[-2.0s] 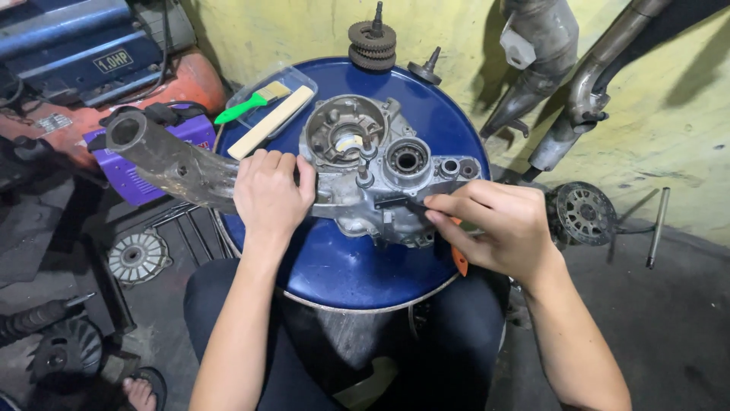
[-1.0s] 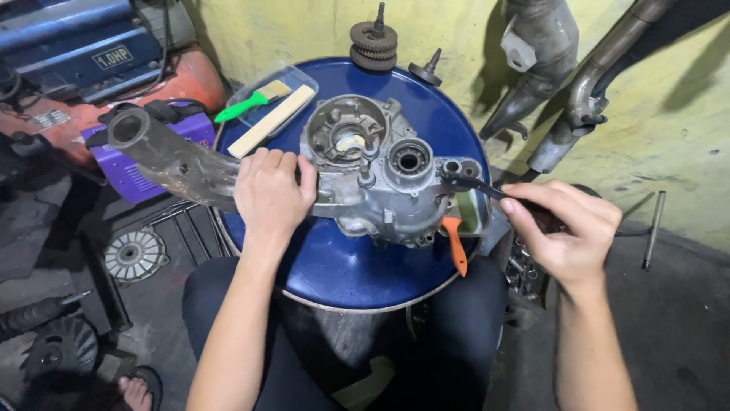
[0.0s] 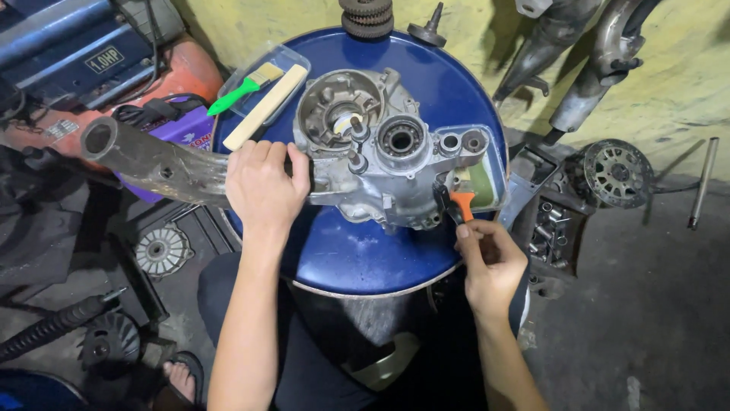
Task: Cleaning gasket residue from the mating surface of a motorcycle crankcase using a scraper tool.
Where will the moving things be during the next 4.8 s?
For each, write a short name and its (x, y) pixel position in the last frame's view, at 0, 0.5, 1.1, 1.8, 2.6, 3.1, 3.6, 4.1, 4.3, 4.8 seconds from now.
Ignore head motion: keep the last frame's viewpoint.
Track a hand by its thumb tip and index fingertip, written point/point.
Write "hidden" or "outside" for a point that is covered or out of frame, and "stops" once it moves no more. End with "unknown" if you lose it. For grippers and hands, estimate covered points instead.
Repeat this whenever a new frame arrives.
small black cleaning brush: (454, 212) (451, 210) (448, 190) (451, 212) (449, 193) (448, 196) (451, 212) (450, 206) (447, 194) (447, 191)
right hand: (461, 226)/(460, 226) (461, 221)/(460, 224) (457, 201)/(458, 202) (460, 225)/(460, 227) (457, 200)/(455, 204) (456, 206)/(454, 210) (459, 225)/(456, 229) (456, 215)/(453, 221) (456, 203)/(454, 210) (455, 200)/(454, 205)

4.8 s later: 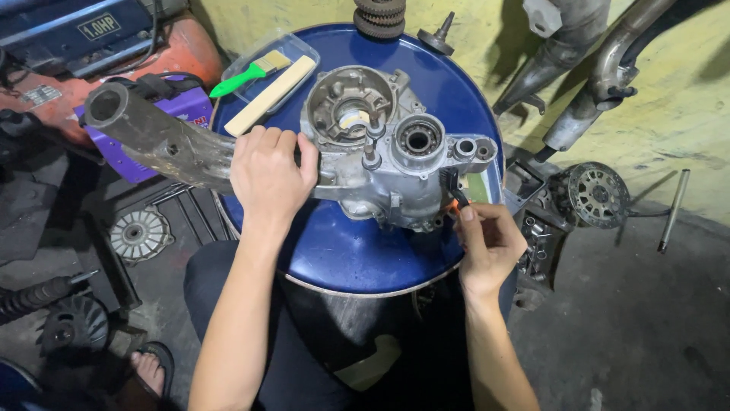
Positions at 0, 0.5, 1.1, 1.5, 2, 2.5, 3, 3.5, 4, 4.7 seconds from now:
small black cleaning brush: (459, 195) (455, 214) (453, 215) (454, 196) (451, 210) (447, 226) (448, 214) (451, 197) (444, 216) (439, 221)
right hand: (466, 205)/(464, 209) (463, 226)/(459, 232) (460, 225)/(457, 230) (461, 207)/(459, 213) (456, 219)/(452, 225) (456, 237)/(452, 242) (453, 223)/(449, 229) (460, 208)/(452, 216) (449, 226)/(446, 232) (446, 235)/(443, 241)

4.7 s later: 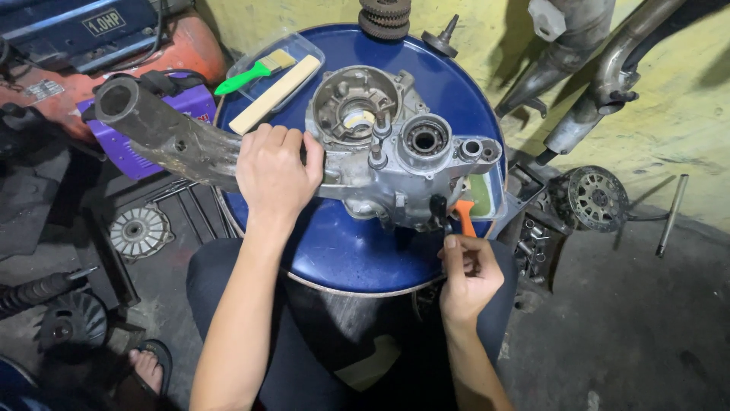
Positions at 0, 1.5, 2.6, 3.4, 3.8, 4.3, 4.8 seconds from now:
small black cleaning brush: (444, 221) (442, 232) (420, 207) (415, 228) (426, 210) (412, 224) (414, 221)
right hand: (451, 235)/(447, 241) (451, 246)/(448, 249) (419, 222)/(421, 227) (414, 242)/(410, 254) (420, 224)/(415, 237) (410, 241)/(407, 253) (412, 234)/(406, 249)

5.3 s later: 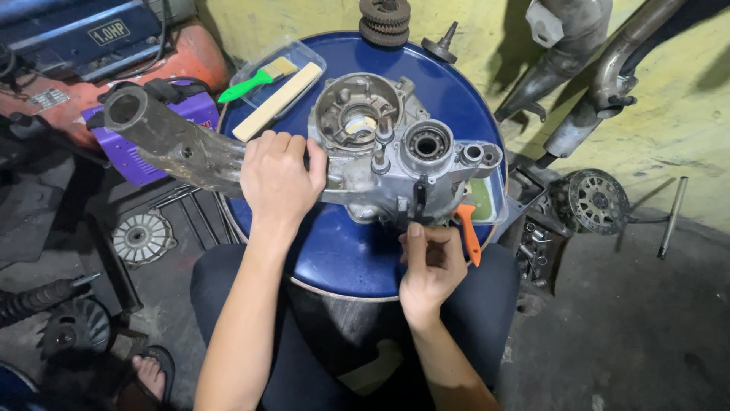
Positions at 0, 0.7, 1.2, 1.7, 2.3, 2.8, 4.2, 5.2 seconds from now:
small black cleaning brush: (419, 209) (417, 220) (419, 227) (420, 209) (416, 236) (419, 221) (460, 234) (463, 231)
right hand: (416, 222)/(410, 235) (414, 234)/(409, 247) (416, 239)/(409, 255) (418, 222)/(412, 235) (420, 251)/(416, 265) (427, 232)/(422, 244) (466, 247)/(463, 259) (471, 244)/(468, 259)

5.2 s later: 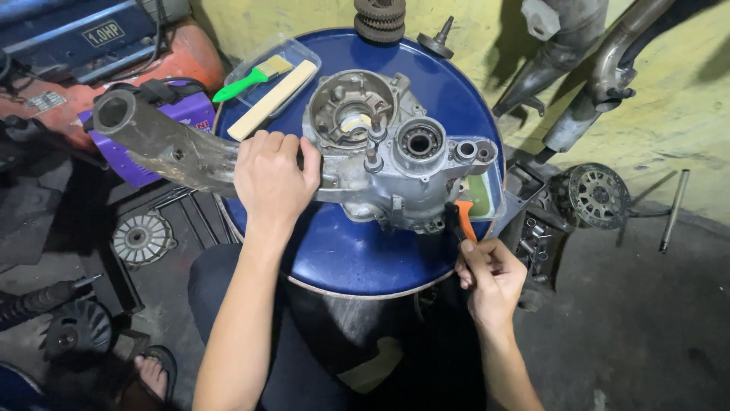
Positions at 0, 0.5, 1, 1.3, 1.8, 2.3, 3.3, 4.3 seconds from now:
small black cleaning brush: (459, 228) (453, 222) (455, 218) (448, 234) (445, 227) (440, 212) (434, 231) (417, 233)
right hand: (466, 241)/(463, 257) (461, 233)/(455, 247) (460, 226)/(456, 243) (456, 244)/(452, 264) (452, 239)/(447, 255) (447, 221)/(441, 235) (440, 240)/(436, 258) (424, 241)/(422, 258)

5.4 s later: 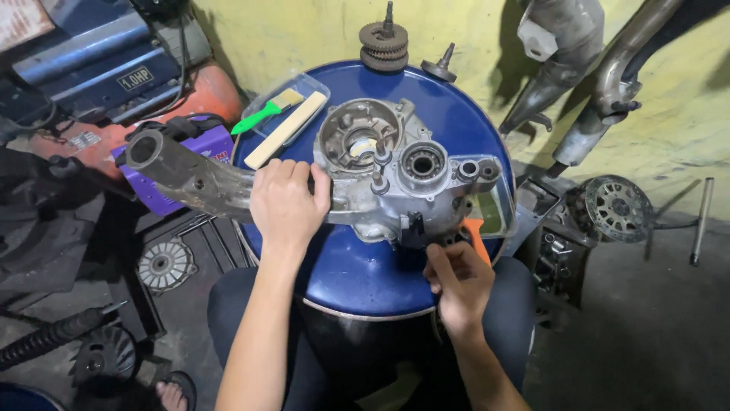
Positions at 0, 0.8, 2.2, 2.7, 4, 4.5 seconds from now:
right hand: (432, 246)/(431, 262) (436, 260)/(438, 281) (435, 255)/(437, 278) (436, 253)/(437, 274) (436, 246)/(432, 265) (437, 260)/(436, 275)

